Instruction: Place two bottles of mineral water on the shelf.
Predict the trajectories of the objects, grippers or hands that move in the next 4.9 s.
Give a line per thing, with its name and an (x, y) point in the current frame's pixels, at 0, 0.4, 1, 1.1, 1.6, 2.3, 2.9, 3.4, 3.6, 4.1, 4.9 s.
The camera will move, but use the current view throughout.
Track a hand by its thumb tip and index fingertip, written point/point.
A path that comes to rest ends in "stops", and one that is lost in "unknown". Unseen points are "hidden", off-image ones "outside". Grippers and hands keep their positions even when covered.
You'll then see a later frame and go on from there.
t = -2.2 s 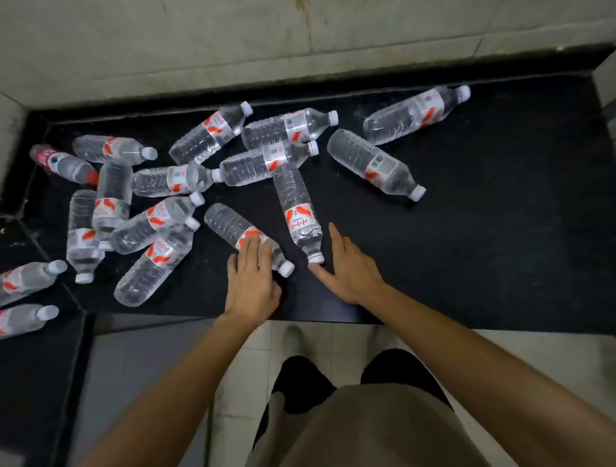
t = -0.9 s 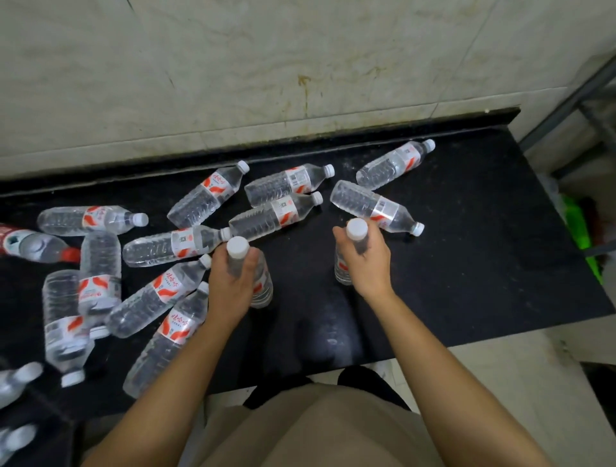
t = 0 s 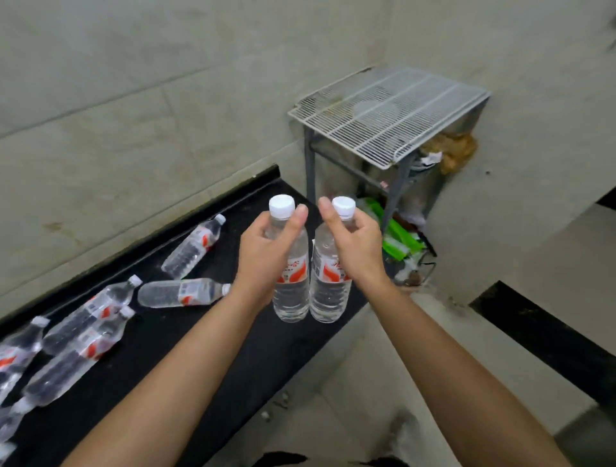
clear water bottle with white cap: (289, 262) (450, 182) (407, 68) (401, 61) (390, 70) (345, 44) (331, 47) (326, 51) (327, 50) (326, 58) (326, 58)
clear water bottle with white cap: (332, 262) (503, 184) (471, 50) (456, 49) (434, 58) (369, 36) (350, 40) (343, 41) stops
left hand: (306, 211)/(301, 221) (474, 119)/(452, 139) (416, 14)/(408, 29) (414, 11)/(401, 27) (394, 28)/(387, 37) (347, 6)/(342, 12) (333, 10)/(333, 17) (333, 21)/(325, 19) (335, 14)/(324, 19) (349, 100)/(321, 100) (283, 294)/(237, 295)
right hand: (322, 200)/(324, 226) (512, 112)/(492, 132) outside/(469, 17) outside/(447, 25) (430, 24)/(423, 33) (361, 4)/(360, 13) (346, 11)/(349, 23) (344, 22)/(336, 15) (346, 18)/(338, 13) (354, 77)/(344, 51) (289, 221)/(263, 195)

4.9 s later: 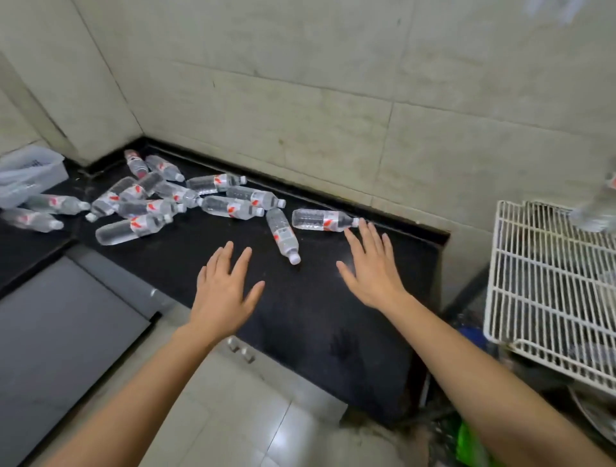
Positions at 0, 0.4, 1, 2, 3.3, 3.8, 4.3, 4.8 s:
clear water bottle with white cap: (282, 234) (282, 234) (285, 234) (269, 208) (276, 171) (359, 199) outside outside
clear water bottle with white cap: (325, 221) (325, 221) (322, 217) (314, 219) (312, 189) (393, 222) outside outside
left hand: (260, 283)/(244, 250) (263, 263)/(255, 234) (282, 247)/(301, 229) (278, 213)/(271, 199) (287, 152)/(291, 153) (384, 182)/(392, 179) outside outside
right hand: (339, 260)/(349, 226) (331, 256)/(344, 231) (333, 236)/(329, 209) (315, 227)/(323, 220) (314, 174)/(334, 161) (398, 207)/(436, 181) outside outside

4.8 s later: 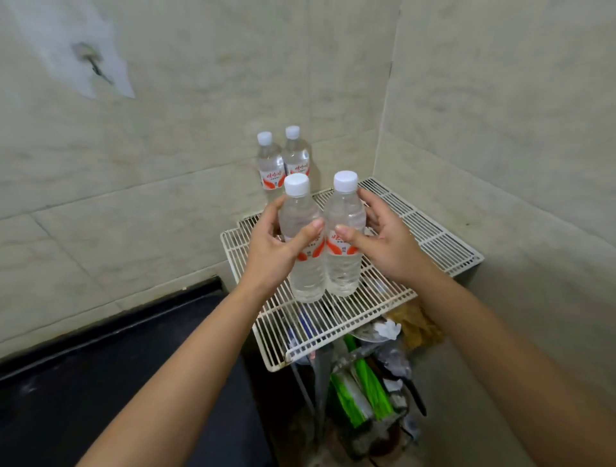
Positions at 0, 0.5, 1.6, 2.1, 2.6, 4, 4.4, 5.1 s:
clear water bottle with white cap: (303, 239) (334, 198) (314, 164) stops
clear water bottle with white cap: (344, 235) (374, 189) (339, 157) stops
left hand: (321, 224)/(298, 199) (357, 179)/(331, 162) (326, 152)/(303, 131) (333, 138)/(311, 112) (174, 177)/(123, 153) outside outside outside
right hand: (338, 229)/(350, 186) (371, 182)/(379, 154) (337, 151)/(338, 130) (349, 125)/(360, 104) (244, 162)/(241, 130) outside outside outside

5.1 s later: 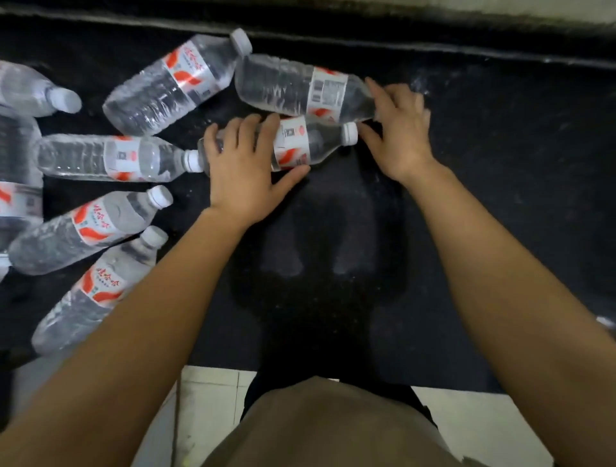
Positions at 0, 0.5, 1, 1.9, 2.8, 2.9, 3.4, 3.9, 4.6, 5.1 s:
clear water bottle with white cap: (277, 144) (279, 162) (318, 146) (375, 182) hidden hidden hidden hidden hidden hidden
clear water bottle with white cap: (308, 91) (342, 97) (482, 151) (592, 260) hidden hidden hidden hidden hidden hidden
left hand: (304, 165)/(269, 118) (319, 182)/(290, 131) (342, 154)/(303, 127) (418, 112)/(366, 128) unknown
right hand: (363, 123)/(373, 78) (378, 155)/(393, 116) (525, 86)/(511, 90) outside/(607, 182) unknown

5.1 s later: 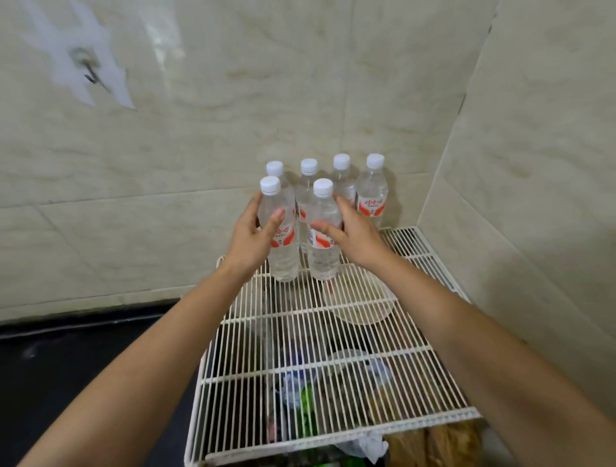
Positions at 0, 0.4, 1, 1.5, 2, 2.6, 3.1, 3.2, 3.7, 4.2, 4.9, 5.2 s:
left hand: (285, 211)/(273, 191) (296, 265)/(267, 239) (278, 267)/(280, 260) (195, 337)/(167, 311) outside outside outside outside outside outside outside outside
right hand: (309, 220)/(325, 196) (320, 271)/(336, 243) (311, 267)/(323, 258) (252, 308)/(269, 262) outside outside outside outside outside outside outside outside

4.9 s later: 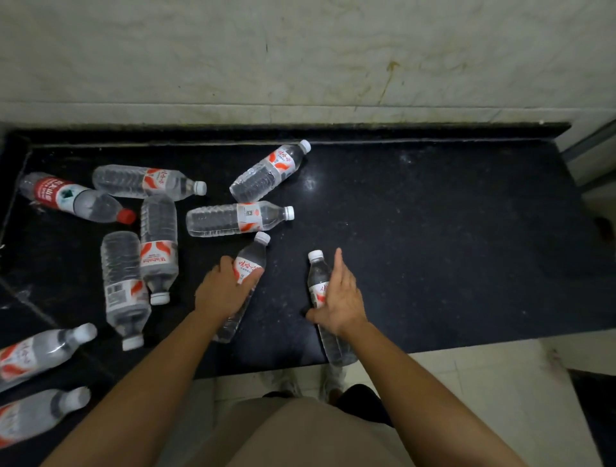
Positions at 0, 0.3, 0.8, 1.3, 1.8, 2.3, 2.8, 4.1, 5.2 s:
clear water bottle with white cap: (241, 284) (247, 300) (339, 139) hidden outside outside outside outside outside
clear water bottle with white cap: (327, 308) (349, 304) (472, 177) outside outside outside outside outside outside
left hand: (259, 270)/(234, 269) (262, 276)/(240, 286) (361, 97)/(331, 110) unknown
right hand: (305, 314)/(341, 250) (330, 303)/(341, 258) (436, 163)/(498, 86) unknown

